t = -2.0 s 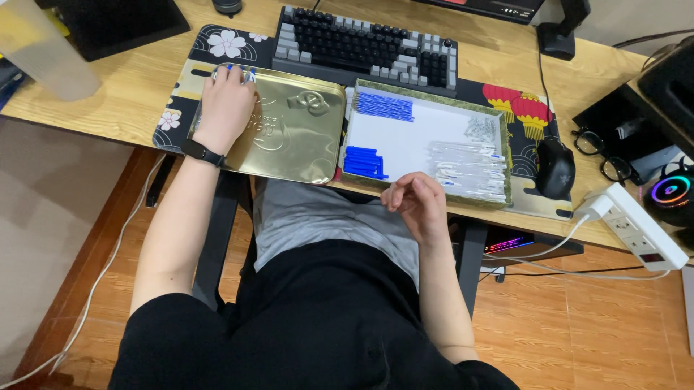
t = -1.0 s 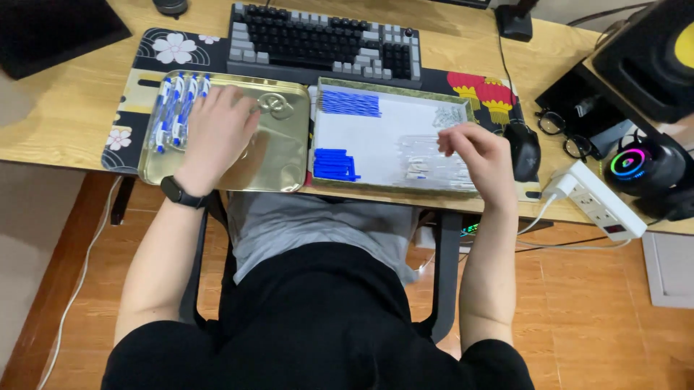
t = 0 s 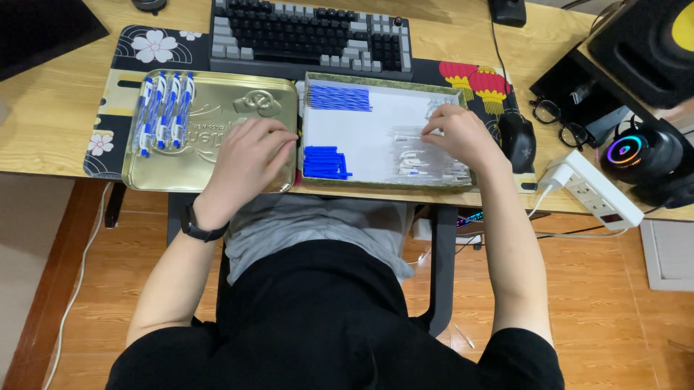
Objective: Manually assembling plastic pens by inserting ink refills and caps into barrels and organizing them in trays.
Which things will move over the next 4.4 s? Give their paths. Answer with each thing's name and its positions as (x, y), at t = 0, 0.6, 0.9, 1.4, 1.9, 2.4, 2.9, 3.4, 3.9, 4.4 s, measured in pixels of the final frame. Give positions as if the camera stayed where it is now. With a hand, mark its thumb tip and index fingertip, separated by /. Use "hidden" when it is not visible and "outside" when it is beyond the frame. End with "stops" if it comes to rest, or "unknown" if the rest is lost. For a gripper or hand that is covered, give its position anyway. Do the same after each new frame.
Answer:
clear pen barrel: (418, 131) (400, 121) (336, 154) (301, 152) (289, 148) (297, 144) (311, 152) (327, 164) (328, 165) (315, 150)
small metal spring: hidden hidden hidden hidden hidden hidden (410, 115) (355, 159) (356, 160) hidden
left hand: (289, 144)/(292, 143) (339, 175)/(346, 158) (323, 163)/(327, 148) (299, 154)/(296, 140) (297, 150)/(298, 139) (302, 152)/(303, 142) (317, 160)/(320, 148) (328, 170)/(333, 160) (329, 168)/(334, 161) (316, 156)/(319, 146)
right hand: (426, 140)/(424, 135) (385, 139)/(379, 118) (360, 161)/(354, 144) (437, 101)/(433, 95) (430, 114)/(432, 121) (412, 108)/(408, 104) (402, 120)/(403, 114) (360, 165)/(356, 158) (361, 162)/(358, 157) (345, 143)/(342, 127)

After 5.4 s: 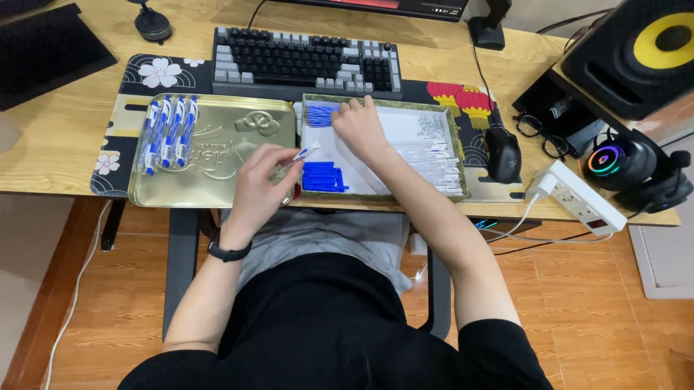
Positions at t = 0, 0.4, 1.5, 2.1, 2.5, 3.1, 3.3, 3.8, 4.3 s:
thin blue ink refill: hidden hidden (380, 127) (389, 117) (389, 117) (390, 113) (392, 115) (390, 112) (376, 114)
right hand: (346, 119)/(340, 121) (345, 118)/(339, 119) (365, 129)/(363, 124) (374, 124)/(369, 119) (375, 122)/(369, 115) (379, 112)/(371, 104) (377, 116)/(372, 108) (399, 92)/(409, 71) (399, 96)/(415, 94)

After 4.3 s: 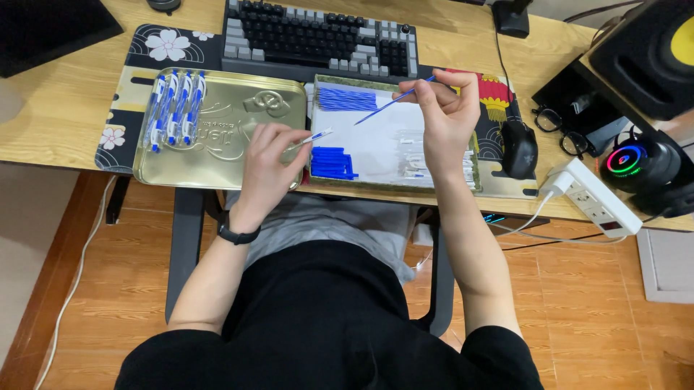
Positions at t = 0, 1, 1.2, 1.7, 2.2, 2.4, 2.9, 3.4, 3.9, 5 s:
thin blue ink refill: (395, 101) (365, 113) (346, 123) hidden hidden hidden hidden hidden hidden hidden
blue pen cap: hidden hidden hidden hidden hidden hidden (354, 112) (357, 114) (355, 116) (389, 107)
right hand: (421, 82)/(438, 80) (389, 96)/(402, 89) (367, 110)/(375, 106) (330, 137)/(326, 134) (330, 146)/(326, 142) (336, 142)/(333, 137) (355, 118)/(340, 101) (358, 114)/(355, 93) (358, 113)/(358, 95) (371, 111)/(372, 106)

